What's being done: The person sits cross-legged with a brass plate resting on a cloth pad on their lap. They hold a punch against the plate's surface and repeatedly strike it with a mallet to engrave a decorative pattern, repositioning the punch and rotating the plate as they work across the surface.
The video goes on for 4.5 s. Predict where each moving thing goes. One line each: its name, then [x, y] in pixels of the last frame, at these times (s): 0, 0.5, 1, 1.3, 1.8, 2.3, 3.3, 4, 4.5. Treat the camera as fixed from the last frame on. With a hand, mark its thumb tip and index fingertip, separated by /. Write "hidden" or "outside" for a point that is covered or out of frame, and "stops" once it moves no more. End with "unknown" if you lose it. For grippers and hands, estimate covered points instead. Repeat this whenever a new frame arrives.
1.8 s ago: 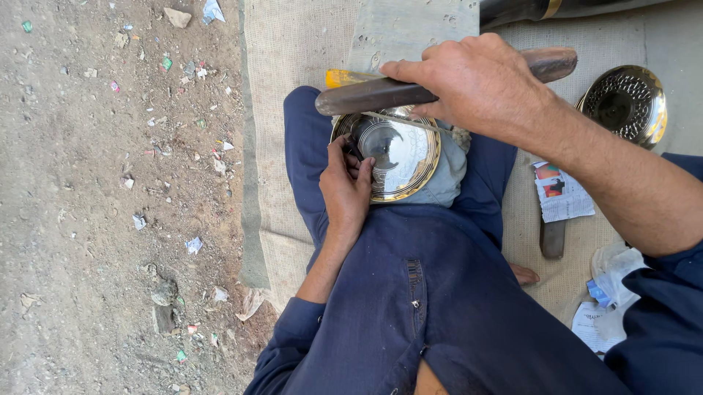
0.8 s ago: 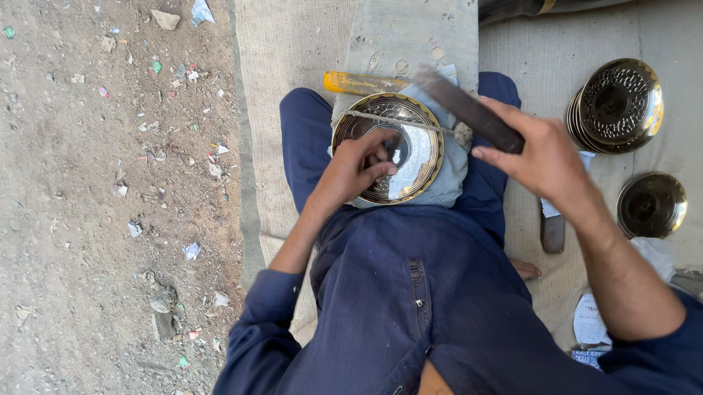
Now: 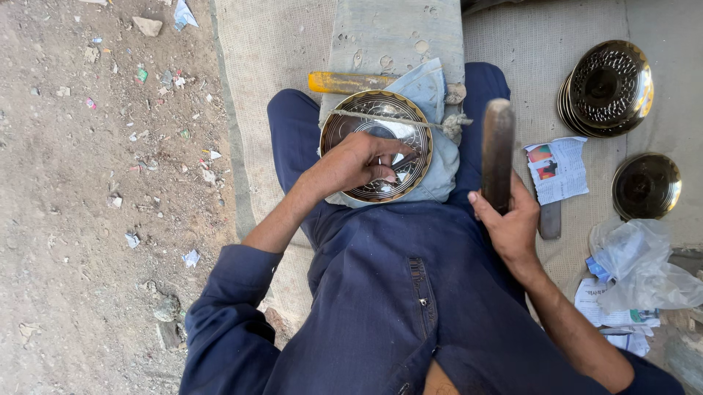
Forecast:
dark wooden mallet stick: [495, 192] [485, 125] [461, 89] [432, 83] [481, 100] [498, 162] [493, 168] [470, 101] [445, 84]
small dark metal punch: [400, 162] [377, 144] [352, 145] [349, 146] [365, 140] [390, 145] [390, 152] [353, 142] [356, 143]
left hand: [398, 179]/[416, 151] [383, 163]/[374, 131] [370, 157]/[350, 137] [366, 154]/[343, 133] [378, 153]/[361, 124] [391, 165]/[397, 132] [388, 170]/[398, 138] [367, 154]/[348, 129] [372, 155]/[350, 129]
right hand: [467, 199]/[489, 161] [450, 139]/[440, 92] [430, 122]/[402, 79] [408, 114]/[382, 59] [441, 127]/[416, 75] [475, 180]/[479, 127] [462, 178]/[479, 132] [445, 125]/[426, 74] [423, 112]/[402, 56]

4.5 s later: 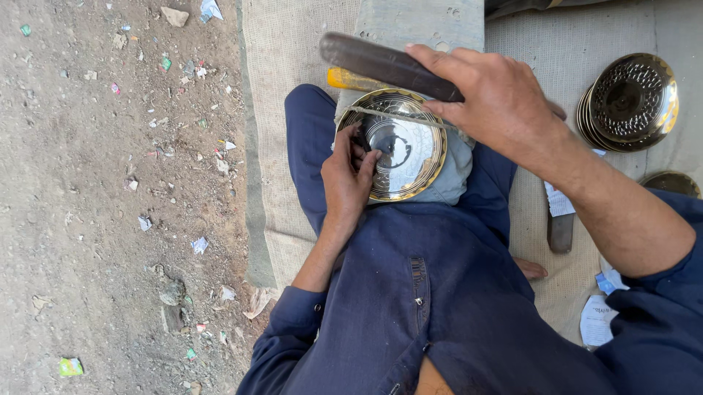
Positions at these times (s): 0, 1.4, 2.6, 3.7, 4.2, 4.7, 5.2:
dark wooden mallet stick: [450, 88] [489, 212] [471, 104] [489, 204] [499, 191] [510, 168] [487, 178]
small dark metal punch: [362, 142] [406, 167] [366, 134] [402, 160] [365, 137] [248, 232] [253, 247]
left hand: [377, 154]/[357, 127] [395, 181]/[421, 159] [377, 148]/[363, 122] [394, 170]/[416, 149] [376, 146]/[381, 116] [250, 220]/[237, 221] [253, 238]/[247, 241]
right hand: [427, 115]/[410, 59] [466, 208]/[491, 173] [438, 124]/[432, 64] [466, 199]/[491, 161] [476, 183]/[503, 145] [492, 144]/[497, 151] [464, 153]/[473, 164]

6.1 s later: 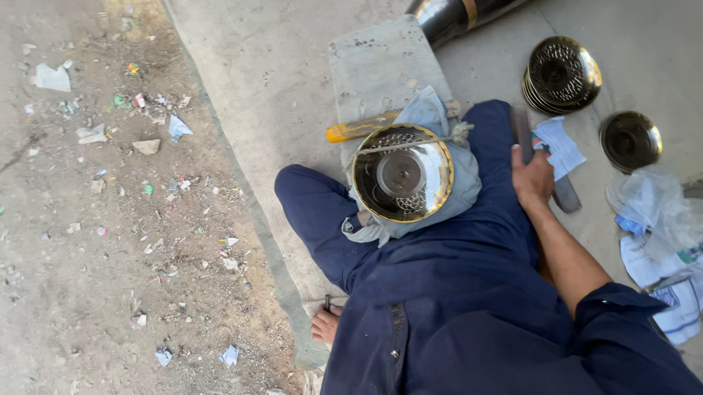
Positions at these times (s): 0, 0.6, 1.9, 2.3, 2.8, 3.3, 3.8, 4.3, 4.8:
dark wooden mallet stick: [528, 170] [523, 158] [471, 162] [461, 133] [490, 133] [523, 149] [503, 116] [481, 100] [512, 120]
small dark metal punch: [326, 304] [329, 297] [368, 150] [378, 173] [349, 177] [396, 160] [411, 172] [409, 170] [432, 162]
engraved brass plate: [402, 173] [402, 173] [415, 162] stops
left hand: [320, 290]/[310, 295] [323, 284]/[311, 286] [386, 147]/[370, 130] [377, 167]/[363, 154] [358, 172]/[344, 165] [412, 167]/[402, 156] [425, 175]/[407, 161] [425, 176]/[404, 166] [442, 176]/[432, 150]
right hand: [511, 136]/[532, 146] [514, 127]/[525, 135] [455, 169]/[461, 150] [452, 137]/[460, 119] [470, 134]/[485, 115] [496, 149]/[505, 138] [484, 128]/[477, 88] [460, 130]/[426, 106] [502, 146]/[481, 111]

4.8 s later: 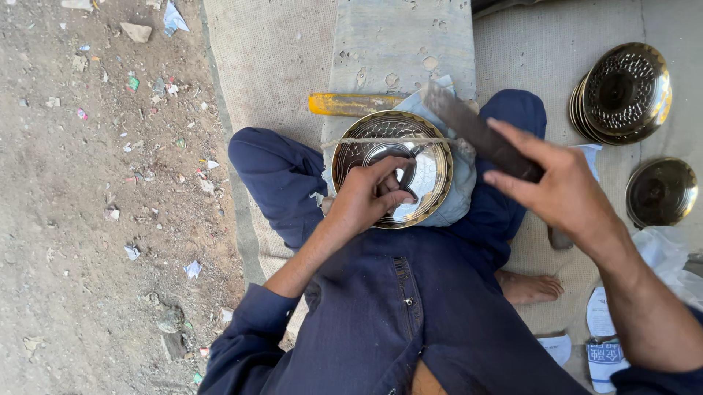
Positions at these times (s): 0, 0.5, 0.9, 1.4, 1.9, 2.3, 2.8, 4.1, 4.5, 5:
dark wooden mallet stick: [516, 165] [526, 188] [487, 145] [458, 119] [493, 127] [507, 143] [525, 197] [502, 139] [473, 119] [477, 112]
small dark metal punch: [404, 180] [414, 182] [384, 173] [369, 176] [377, 173] [388, 174] [413, 179] [370, 175] [365, 178] [371, 172]
left hand: [411, 200]/[410, 164] [415, 204]/[420, 171] [399, 193]/[383, 170] [385, 185]/[364, 164] [392, 186]/[372, 161] [399, 188]/[384, 159] [417, 198]/[425, 163] [387, 186]/[367, 164] [385, 185]/[358, 167] [389, 185]/[366, 164]
right hand: [491, 192]/[483, 138] [490, 204]/[497, 151] [459, 170]/[438, 122] [429, 145]/[407, 92] [452, 152]/[420, 107] [468, 165]/[449, 115] [494, 197]/[518, 147] [467, 156]/[454, 105] [435, 154]/[401, 107] [442, 147]/[402, 105]

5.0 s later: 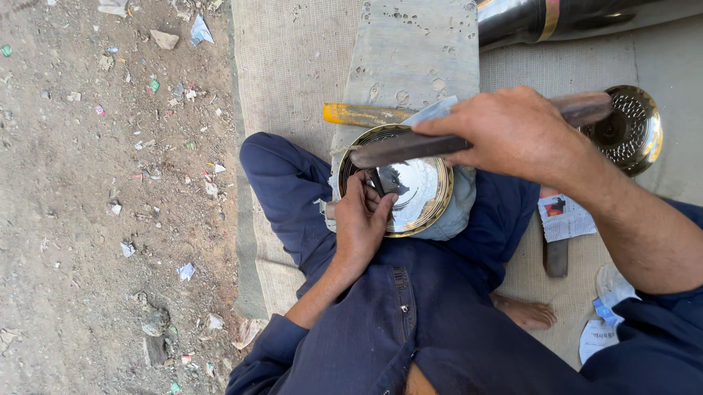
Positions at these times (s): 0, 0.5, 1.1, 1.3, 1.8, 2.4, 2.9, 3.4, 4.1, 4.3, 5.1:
dark wooden mallet stick: [481, 132] [485, 145] [529, 206] [523, 218] [516, 242] [504, 234] [507, 197] [477, 147] [483, 139] [493, 144] [525, 228]
small dark metal punch: [377, 182] [388, 184] [410, 185] [417, 196] [411, 202] [415, 202] [397, 186] [374, 185] [374, 185] [381, 183] [417, 197]
left hand: [393, 196]/[373, 175] [402, 201]/[388, 175] [416, 209]/[420, 176] [412, 216]/[430, 184] [416, 222]/[436, 196] [409, 218]/[427, 188] [402, 208]/[401, 175] [387, 199]/[372, 180] [390, 194]/[372, 176] [394, 199]/[379, 175] [414, 215]/[430, 187]
right hand: [446, 162]/[412, 120] [465, 176]/[448, 132] [497, 216]/[507, 167] [497, 224]/[516, 180] [491, 234]/[517, 204] [475, 242]/[494, 203] [475, 206]/[473, 155] [442, 171]/[427, 124] [444, 165]/[418, 122] [450, 167]/[425, 123] [498, 222]/[528, 183]

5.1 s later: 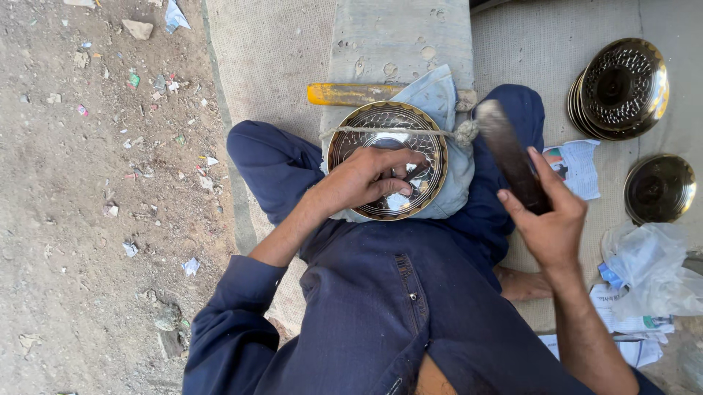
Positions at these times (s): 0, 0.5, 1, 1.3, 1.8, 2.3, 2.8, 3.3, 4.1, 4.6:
dark wooden mallet stick: [529, 195] [515, 206] [502, 153] [511, 151] [532, 190] [526, 197] [508, 250] [508, 252] [509, 229] [506, 141]
small dark metal punch: [413, 172] [415, 177] [386, 157] [384, 159] [414, 170] [419, 173] [423, 201] [424, 194] [417, 187] [389, 159]
left hand: [411, 191]/[427, 160] [412, 193]/[428, 163] [396, 177]/[388, 144] [395, 177]/[383, 151] [418, 192]/[421, 156] [417, 197]/[426, 166] [415, 216]/[442, 195] [413, 213]/[437, 194] [414, 204]/[431, 173] [398, 181]/[388, 151]
right hand: [500, 192]/[531, 147] [486, 206]/[508, 169] [471, 168]/[464, 118] [478, 174]/[461, 119] [498, 194]/[522, 142] [495, 214]/[501, 161] [489, 248]/[516, 213] [490, 248]/[519, 217] [485, 226]/[509, 185] [470, 163]/[464, 111]

